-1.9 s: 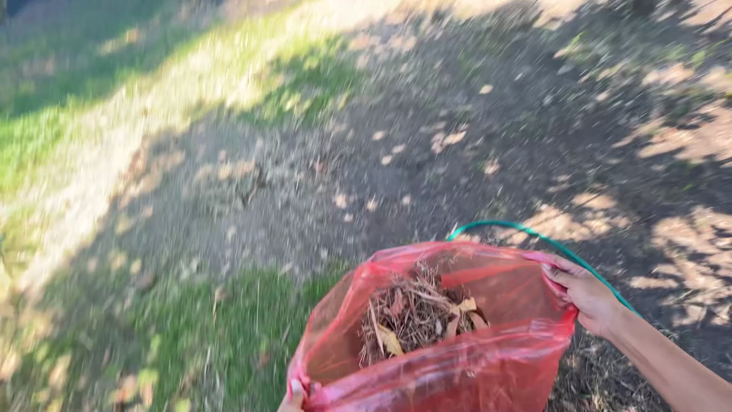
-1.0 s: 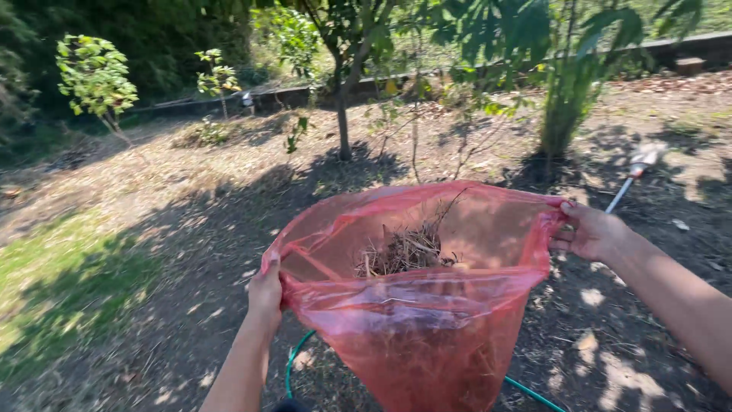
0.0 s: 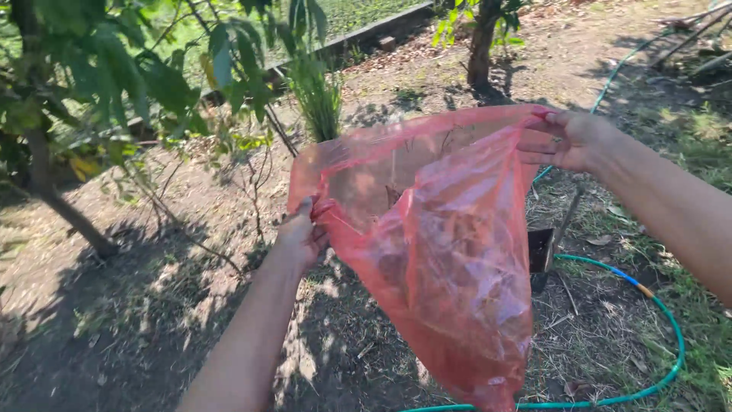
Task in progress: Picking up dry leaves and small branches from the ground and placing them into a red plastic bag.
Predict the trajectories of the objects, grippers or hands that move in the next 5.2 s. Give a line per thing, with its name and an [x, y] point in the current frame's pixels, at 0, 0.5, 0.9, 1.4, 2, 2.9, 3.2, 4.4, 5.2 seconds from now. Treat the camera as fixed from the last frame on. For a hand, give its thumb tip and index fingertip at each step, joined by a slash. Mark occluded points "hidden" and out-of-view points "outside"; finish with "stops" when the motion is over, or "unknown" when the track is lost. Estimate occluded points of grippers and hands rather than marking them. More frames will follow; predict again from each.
red plastic bag: [435, 235] [425, 155] [430, 97] [401, 73] [394, 56] [380, 21] [379, 19] [355, 26] [340, 17]
left hand: [306, 199]/[319, 195] [354, 101]/[362, 100] [362, 67]/[368, 68] [359, 48]/[364, 50] [345, 43]/[351, 44] [340, 19]/[346, 24] [338, 20]/[341, 21] [324, 37]/[329, 39] [316, 16]/[318, 20]
right hand: [549, 111]/[531, 112] [523, 64]/[511, 67] [502, 22]/[491, 25] [463, 16]/[455, 19] [438, 11]/[431, 14] outside outside [370, 1]/[368, 4] [346, 4]/[344, 7]

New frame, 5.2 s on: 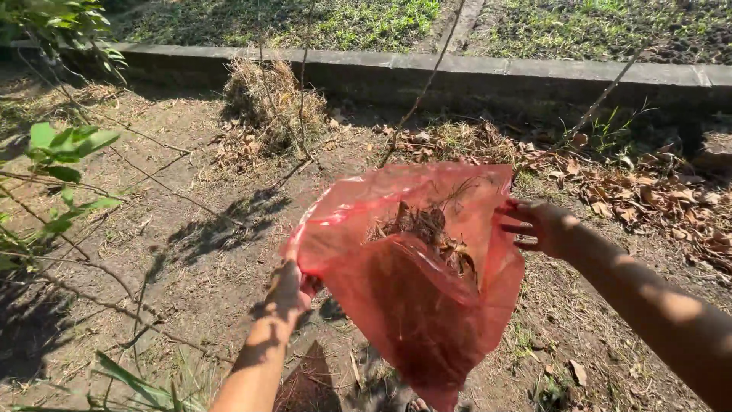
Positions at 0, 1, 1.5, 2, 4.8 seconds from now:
red plastic bag: [414, 269] [378, 211] [380, 220] [394, 207] [422, 181]
handful of dry leaves and twigs: hidden [437, 165] [437, 165] [437, 165] [471, 172]
left hand: [293, 238]/[311, 238] [323, 239]/[325, 250] [347, 248]/[347, 257] [370, 218]/[380, 221] [424, 196]/[419, 203]
right hand: [523, 200]/[505, 203] [425, 174]/[420, 180] [416, 188]/[413, 192] [401, 226]/[393, 226] [481, 169]/[484, 170]

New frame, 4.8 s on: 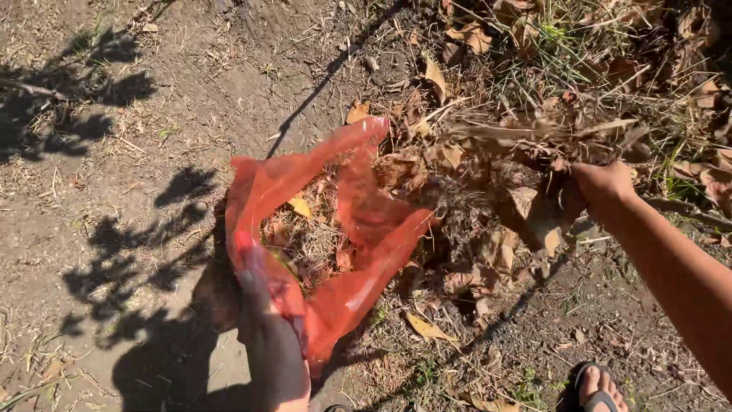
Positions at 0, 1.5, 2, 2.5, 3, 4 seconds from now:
red plastic bag: [320, 235] [289, 267] [284, 281] [282, 284] [312, 231] [326, 268]
handful of dry leaves and twigs: [538, 166] [321, 266] [329, 300] [331, 256] stops
handful of dry leaves and grass: hidden hidden hidden [458, 194] [458, 194] [434, 209]
left hand: [237, 369]/[258, 333] [209, 294]/[248, 276] [188, 320]/[229, 296] [133, 310]/[189, 282] [225, 267]/[259, 245] [222, 279]/[261, 268]
right hand: [569, 167]/[573, 175] [307, 312]/[313, 293] [310, 350]/[323, 307] [365, 293]/[365, 276] [432, 186]/[431, 121] [443, 230]/[443, 210]

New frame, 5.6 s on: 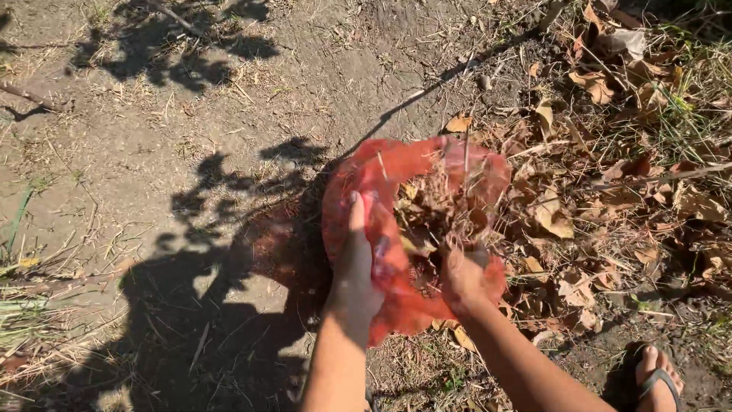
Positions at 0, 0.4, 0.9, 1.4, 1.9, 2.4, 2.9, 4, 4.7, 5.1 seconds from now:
red plastic bag: [409, 235] [394, 241] [405, 235] [423, 244] [437, 249] [438, 243] [451, 245] [402, 258] hidden hidden
handful of dry leaves and grass: [446, 212] [419, 239] [425, 245] [425, 245] [425, 245] [425, 245] [425, 245] hidden hidden hidden
handful of brown dry leaves: [578, 275] [578, 275] [578, 275] [578, 275] [535, 244] [538, 244] [597, 217] [426, 271] [406, 249] [406, 249]
handful of large dry leaves and stalks: hidden hidden hidden hidden hidden hidden hidden [547, 205] [547, 205] [512, 191]
left hand: [352, 195]/[377, 210] [324, 228]/[354, 237] [312, 203]/[338, 187] [335, 226]/[353, 200] [361, 234]/[382, 244] [363, 228]/[377, 218] [365, 225]/[384, 222] [344, 246]/[372, 231] unknown
right hand: [462, 235]/[442, 234] [405, 273]/[415, 262] [395, 289]/[400, 240] [574, 277]/[627, 272] [485, 275]/[518, 246] [523, 285]/[522, 258] [604, 238]/[618, 221] [386, 293]/[380, 279] [570, 209]/[614, 182] [501, 211]/[521, 172]

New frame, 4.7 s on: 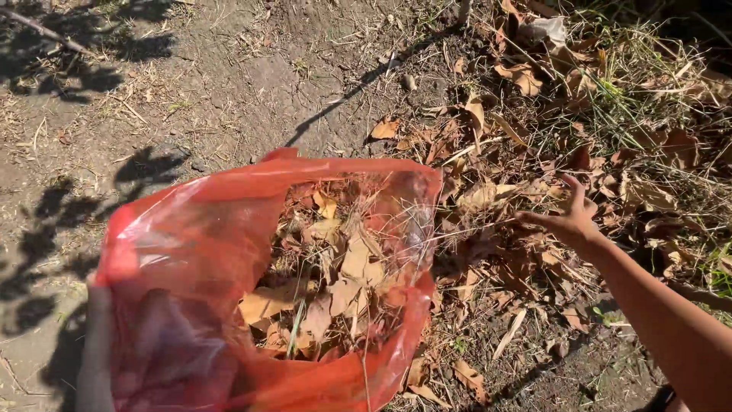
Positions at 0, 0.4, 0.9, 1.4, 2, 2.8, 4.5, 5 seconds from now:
red plastic bag: hidden hidden hidden [281, 318] [266, 353] [252, 328] hidden hidden
handful of large dry leaves and stalks: [498, 206] [455, 201] [459, 236] [536, 223] [490, 169] [317, 274] [308, 256] [308, 256]
handful of dry leaves and straw: hidden hidden hidden hidden hidden [388, 197] [388, 197] [387, 179]
right hand: [520, 216]/[565, 178] [445, 225]/[463, 178] [473, 244]/[445, 220] [529, 240]/[560, 229] [480, 181]/[473, 192] [288, 314]/[299, 319] [459, 172]/[486, 126] [397, 215]/[390, 182]

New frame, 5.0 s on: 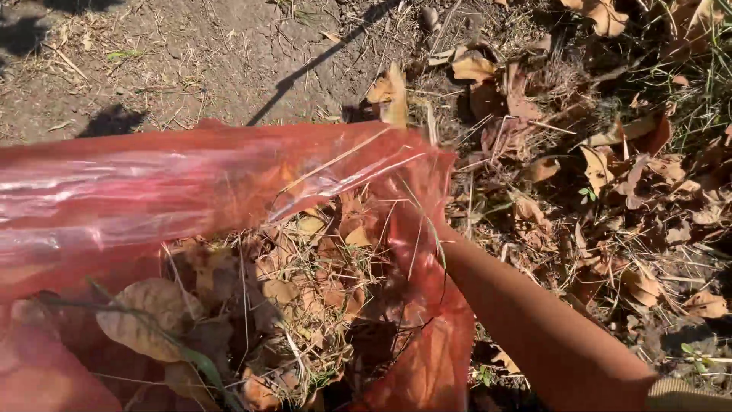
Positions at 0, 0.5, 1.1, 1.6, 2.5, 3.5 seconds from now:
handful of dry leaves and straw: [417, 154] [484, 228] [633, 290] [601, 145] [220, 409] [332, 402]
right hand: [420, 199]/[412, 155] [463, 291]/[444, 266] [606, 322]/[620, 304] [472, 219]/[486, 206] [319, 338]/[322, 262] outside

